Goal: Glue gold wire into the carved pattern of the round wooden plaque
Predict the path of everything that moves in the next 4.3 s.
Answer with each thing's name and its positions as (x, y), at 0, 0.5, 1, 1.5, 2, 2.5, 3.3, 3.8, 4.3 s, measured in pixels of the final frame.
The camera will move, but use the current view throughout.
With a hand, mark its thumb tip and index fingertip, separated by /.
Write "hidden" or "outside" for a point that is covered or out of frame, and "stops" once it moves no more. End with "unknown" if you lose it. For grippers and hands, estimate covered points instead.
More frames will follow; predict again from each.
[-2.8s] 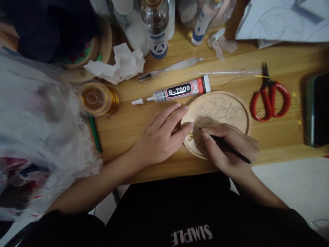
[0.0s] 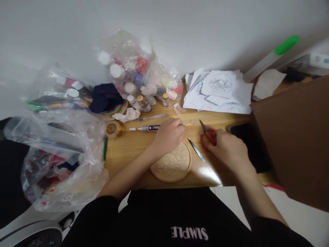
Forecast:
red-handled scissors: (208, 135) (214, 150) (221, 157) (224, 157) (235, 162) (238, 161) (233, 155) (230, 150) (221, 158)
white tissue sheet: (267, 83) (267, 83) (267, 83) (267, 83) (267, 83) (273, 82) (210, 140) (213, 135) (224, 133)
left hand: (184, 131)/(185, 134) (189, 129)/(191, 130) (193, 134)/(193, 135) (195, 133)/(197, 134) (250, 95)/(259, 96) (264, 101)/(261, 97) (203, 139)/(201, 132) (206, 137)/(210, 140) (215, 147)/(212, 140)
right hand: (205, 138)/(214, 141) (213, 159)/(211, 150) (230, 170)/(213, 163) (234, 169)/(217, 159) (245, 176)/(228, 166) (249, 176)/(226, 162) (238, 166)/(224, 153) (230, 160)/(219, 147) (219, 170)/(213, 161)

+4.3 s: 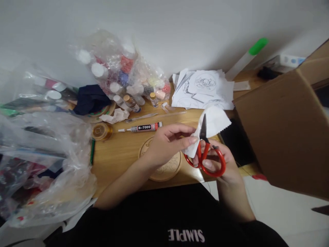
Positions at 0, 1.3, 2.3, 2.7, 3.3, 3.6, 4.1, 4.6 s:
red-handled scissors: (205, 151) (210, 146) (205, 128) (212, 124) (208, 134) (206, 140) (206, 145) (203, 136)
white tissue sheet: (208, 127) (200, 128) (189, 127) (192, 129) (188, 117) (191, 122) (195, 118) (194, 132)
left hand: (198, 140)/(196, 134) (205, 139)/(194, 135) (196, 127)/(186, 128) (200, 130)/(187, 133) (191, 131)/(191, 139) (192, 134)/(194, 141) (199, 130)/(195, 134) (203, 137)/(192, 135)
right hand: (203, 163)/(198, 154) (212, 158)/(203, 151) (213, 137)/(208, 144) (219, 134)/(210, 142) (228, 134)/(225, 126) (210, 137)/(204, 133) (211, 139)/(209, 132) (206, 135)/(208, 131)

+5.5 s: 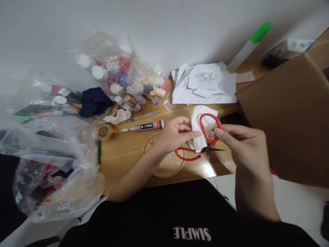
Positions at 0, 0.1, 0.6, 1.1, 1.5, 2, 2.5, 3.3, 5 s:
red-handled scissors: (203, 143) (205, 143) (208, 140) (208, 139) (210, 139) (215, 140) (217, 142) (225, 146) (214, 150)
white tissue sheet: (203, 126) (198, 126) (200, 141) (200, 149) (202, 149) (202, 149) (205, 152) (205, 156) (188, 141)
left hand: (204, 136)/(195, 128) (200, 138)/(192, 129) (190, 148)/(188, 144) (207, 154)/(203, 147) (207, 151)/(204, 150) (207, 151)/(205, 148) (210, 154)/(209, 153) (208, 162)/(207, 157) (185, 139)/(181, 133)
right hand: (214, 130)/(217, 125) (215, 129)/(218, 124) (218, 126)/(222, 122) (216, 123)/(220, 121) (219, 124)/(223, 121) (224, 123)/(228, 121) (227, 123)/(227, 123) (235, 122)/(234, 122) unknown

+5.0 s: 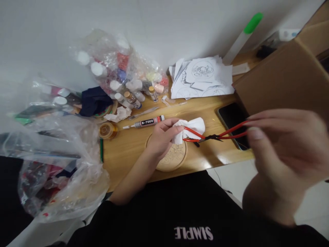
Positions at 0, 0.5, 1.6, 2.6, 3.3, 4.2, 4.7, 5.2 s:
red-handled scissors: (215, 136) (187, 154) (202, 158) (213, 169) (221, 167) (221, 171) (219, 160) (228, 169)
white tissue sheet: (189, 130) (173, 155) (189, 167) (196, 155) (200, 160) (211, 174) (206, 161) (206, 166)
left hand: (186, 128)/(182, 124) (178, 150)/(176, 140) (183, 168)/(182, 154) (204, 156)/(193, 147) (211, 164)/(195, 152) (227, 186)/(206, 167) (215, 168)/(197, 156) (212, 173)/(199, 161)

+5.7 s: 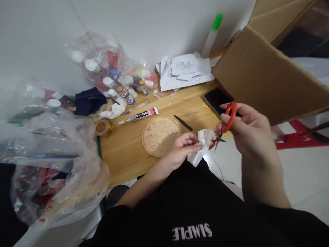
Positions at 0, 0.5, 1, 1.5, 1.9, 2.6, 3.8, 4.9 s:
red-handled scissors: (222, 130) (217, 128) (213, 132) (214, 129) (213, 130) (214, 132) (217, 128) (213, 127)
white tissue sheet: (201, 146) (201, 145) (202, 136) (202, 133) (202, 130) (202, 132) (202, 136) (201, 143)
left hand: (206, 149)/(198, 142) (208, 147)/(200, 136) (213, 140)/(200, 127) (211, 138)/(200, 126) (206, 136)/(200, 125) (207, 135)/(199, 126) (205, 138)/(198, 129) (206, 149)/(202, 132)
right hand: (218, 117)/(221, 108) (216, 117)/(215, 114) (210, 126)/(214, 117) (209, 125)/(216, 115) (209, 124)/(217, 115) (211, 121)/(216, 112) (216, 118)/(227, 111) (209, 115)/(217, 106)

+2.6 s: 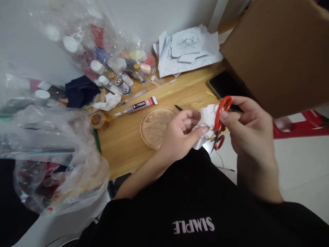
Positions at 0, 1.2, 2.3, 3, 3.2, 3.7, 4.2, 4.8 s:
red-handled scissors: (220, 124) (224, 120) (219, 119) (212, 123) (211, 120) (209, 118) (224, 116) (218, 115)
white tissue sheet: (206, 125) (205, 128) (204, 137) (198, 117) (199, 117) (196, 115) (179, 107) (198, 117)
left hand: (212, 128)/(203, 118) (209, 130)/(201, 121) (210, 143)/(206, 125) (210, 124)/(194, 120) (211, 124)/(194, 120) (208, 122)/(193, 117) (189, 112)/(178, 106) (204, 124)/(197, 117)
right hand: (218, 112)/(224, 100) (225, 108)/(238, 98) (215, 105)/(226, 93) (230, 115)/(220, 115) (211, 140)/(210, 138) (206, 134)/(211, 145) (222, 134)/(220, 141) (215, 136)/(214, 143)

